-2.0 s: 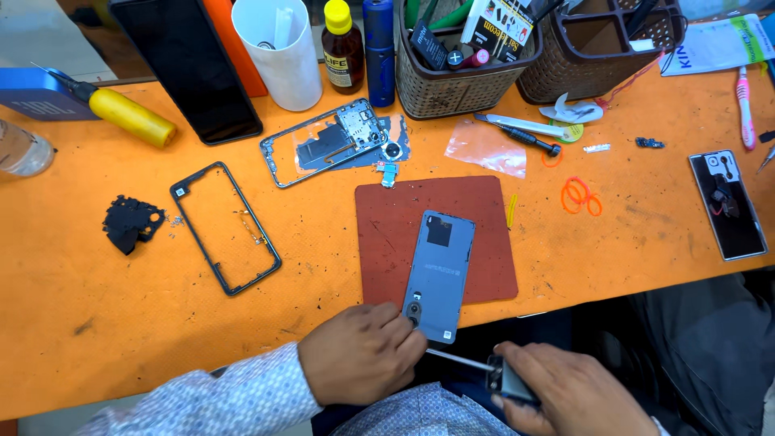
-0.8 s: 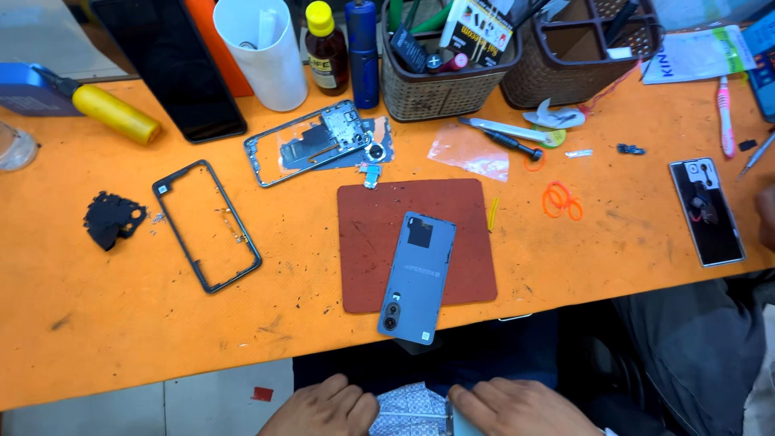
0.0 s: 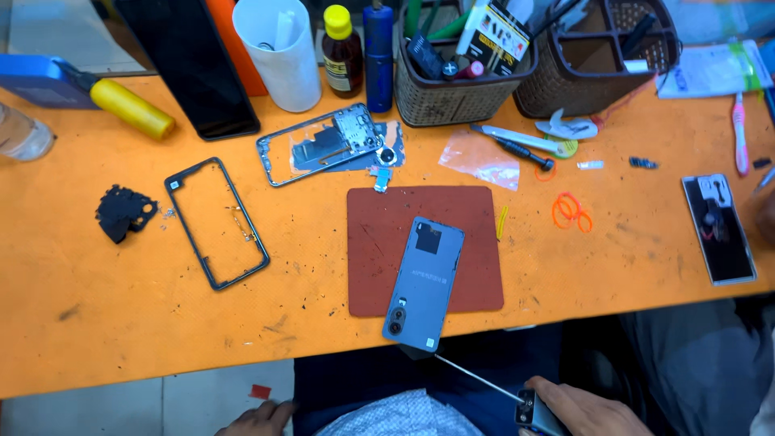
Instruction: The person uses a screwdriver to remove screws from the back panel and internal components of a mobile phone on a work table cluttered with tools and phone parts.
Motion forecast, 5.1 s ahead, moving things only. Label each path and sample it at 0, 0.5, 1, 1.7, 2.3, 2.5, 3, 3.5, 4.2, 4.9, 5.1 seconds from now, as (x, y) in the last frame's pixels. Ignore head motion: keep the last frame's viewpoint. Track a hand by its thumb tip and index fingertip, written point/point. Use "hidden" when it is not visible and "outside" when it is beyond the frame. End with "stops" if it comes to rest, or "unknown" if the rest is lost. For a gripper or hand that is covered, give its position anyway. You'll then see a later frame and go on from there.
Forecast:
blue-grey phone back panel: (424, 285) (424, 286) (451, 291) (426, 388) (435, 257) (435, 262) stops
black electric screwdriver with long thin shaft: (533, 412) (531, 383) (544, 359) (528, 362) (510, 330) (509, 307) (513, 298) (508, 301) stops
left hand: (281, 428)/(294, 402) (434, 357)/(398, 291) (419, 318)/(401, 306) (399, 366)/(450, 358) (426, 204)/(474, 229) (433, 214)/(478, 242) (433, 227)/(471, 215) (433, 226)/(470, 216) (432, 226)/(471, 219) (432, 229)/(472, 223) (433, 228)/(474, 226)
right hand: (539, 426)/(536, 383) (516, 391)/(532, 353) (532, 366)/(544, 336) (518, 375)/(524, 344) (495, 339)/(514, 306) (494, 316)/(516, 288) (494, 303)/(521, 275) (490, 308)/(516, 278) (486, 314)/(510, 282) (486, 316)/(511, 284) (486, 311)/(516, 285)

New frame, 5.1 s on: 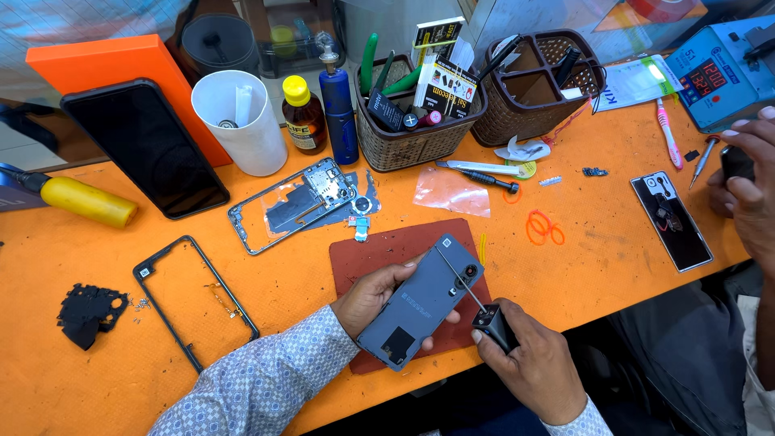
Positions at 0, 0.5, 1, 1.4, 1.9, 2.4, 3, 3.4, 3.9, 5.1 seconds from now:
black electric screwdriver with long thin shaft: (492, 326) (490, 328) (482, 336) (480, 341) (470, 350) (463, 359) (460, 364) (457, 368) (455, 371) (454, 376)
left hand: (409, 264)/(447, 253) (408, 265)/(447, 255) (407, 257)/(450, 280) (409, 258)/(455, 276) (406, 254)/(452, 266) (403, 251)/(450, 261) stops
right hand: (474, 334)/(497, 302) (476, 340)/(494, 301) (471, 351)/(489, 311) (468, 359)/(485, 316) (460, 367)/(474, 322) (453, 377)/(465, 330) (450, 382)/(460, 336) (449, 387)/(456, 337) (448, 390)/(453, 340) (452, 397)/(451, 348)

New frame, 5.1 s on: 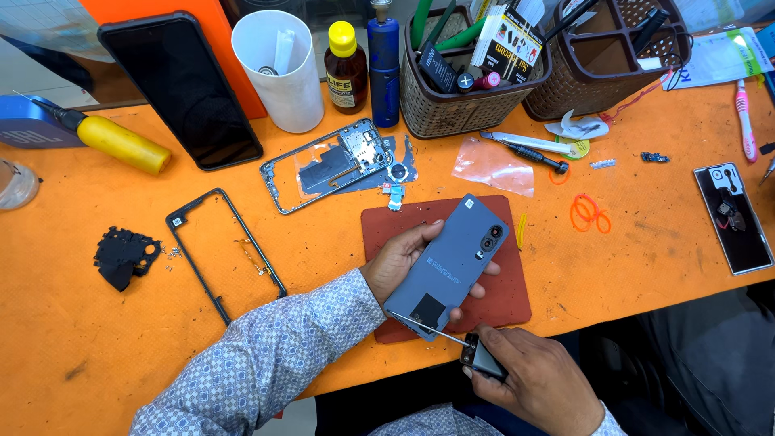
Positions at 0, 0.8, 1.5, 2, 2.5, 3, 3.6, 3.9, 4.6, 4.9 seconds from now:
blue-grey phone back panel: (447, 266) (474, 280) (474, 264) (475, 265) (475, 265) (474, 263) stops
black electric screwdriver with long thin shaft: (480, 355) (507, 336) (491, 331) (489, 324) (490, 325) (491, 327) (492, 330) (493, 332) (496, 338) (497, 340)
left hand: (438, 219)/(488, 237) (444, 235)/(493, 238) (431, 218)/(466, 238) stops
right hand: (475, 376)/(479, 327) (491, 352)/(501, 318) (477, 349)/(498, 306) (476, 340)/(495, 294) (477, 341)/(493, 295) (477, 345)/(493, 298) (484, 349)/(493, 300) (484, 352)/(492, 304) (487, 355)/(492, 310) (489, 359)/(495, 313)

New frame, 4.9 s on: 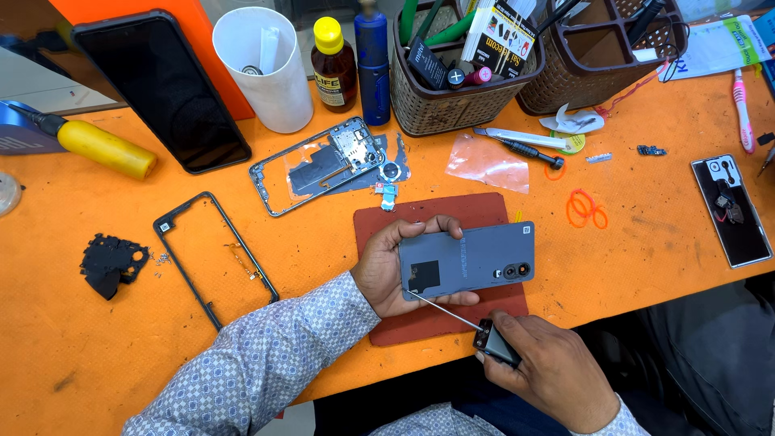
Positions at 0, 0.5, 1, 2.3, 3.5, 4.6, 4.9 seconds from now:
blue-grey phone back panel: (467, 259) (467, 257) (455, 236) stops
black electric screwdriver with long thin shaft: (493, 340) (496, 344) (524, 350) (496, 355) (487, 362) (478, 362) (473, 336)
left hand: (422, 221)/(457, 234) (421, 221)/(457, 232) (405, 210)/(440, 213) (402, 210)/(436, 209) (402, 211)/(436, 210) (403, 209)/(438, 212) (403, 209)/(442, 215)
right hand: (485, 359)/(491, 312) (488, 364)/(494, 313) (506, 359)/(532, 323) (479, 366)/(503, 329) (470, 372)/(494, 336) (464, 378)/(481, 335) (461, 351)/(480, 308)

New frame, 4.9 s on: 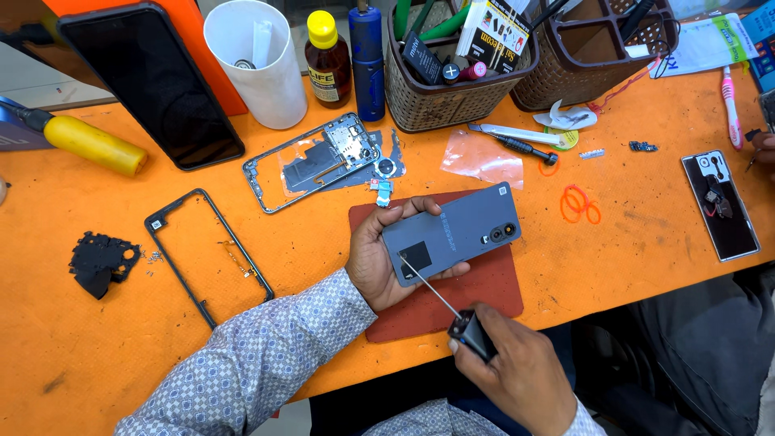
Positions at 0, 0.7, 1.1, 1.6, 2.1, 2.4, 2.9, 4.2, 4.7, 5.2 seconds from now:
black electric screwdriver with long thin shaft: (469, 332) (465, 327) (465, 327) (471, 328) (475, 310) (467, 311) (486, 320) (517, 331) (536, 331) (520, 334)
left hand: (398, 205)/(437, 210) (399, 207)/(438, 212) (400, 208)/(438, 213) (401, 208)/(442, 208) (407, 211)/(466, 202) (400, 191)/(467, 202) (409, 216)/(462, 196) stops
right hand: (456, 347)/(475, 303) (452, 342)/(470, 298) (452, 343)/(471, 300) (455, 343)/(474, 301) (459, 322)/(484, 286) (451, 322)/(475, 289) (471, 331)/(496, 298) (500, 340)/(526, 308) (515, 335)/(545, 310) (501, 342)/(528, 305)

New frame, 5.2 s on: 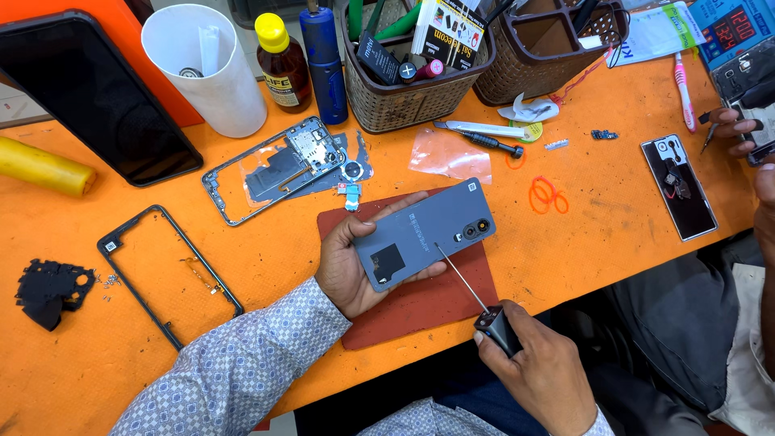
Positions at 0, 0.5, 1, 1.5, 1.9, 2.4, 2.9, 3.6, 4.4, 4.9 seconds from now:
black electric screwdriver with long thin shaft: (495, 328) (501, 331) (525, 327) (523, 327) (517, 330) (510, 330) (506, 334) (491, 330) (500, 392) (475, 404)
left hand: (369, 221)/(425, 197) (367, 222)/(424, 196) (368, 221)/(423, 198) (369, 222)/(423, 198) (369, 222)/(424, 198) (369, 222)/(424, 198) (368, 222)/(422, 199) (370, 223)/(425, 199) (404, 390)/(397, 368) (373, 402)/(351, 401)
right hand: (477, 338)/(502, 299) (487, 342)/(508, 301) (505, 330)/(535, 301) (503, 329)/(532, 301) (497, 337)/(525, 308) (492, 336)/(520, 305) (488, 340)/(516, 307) (476, 342)/(497, 301) (496, 418)/(490, 359) (495, 404)/(475, 374)

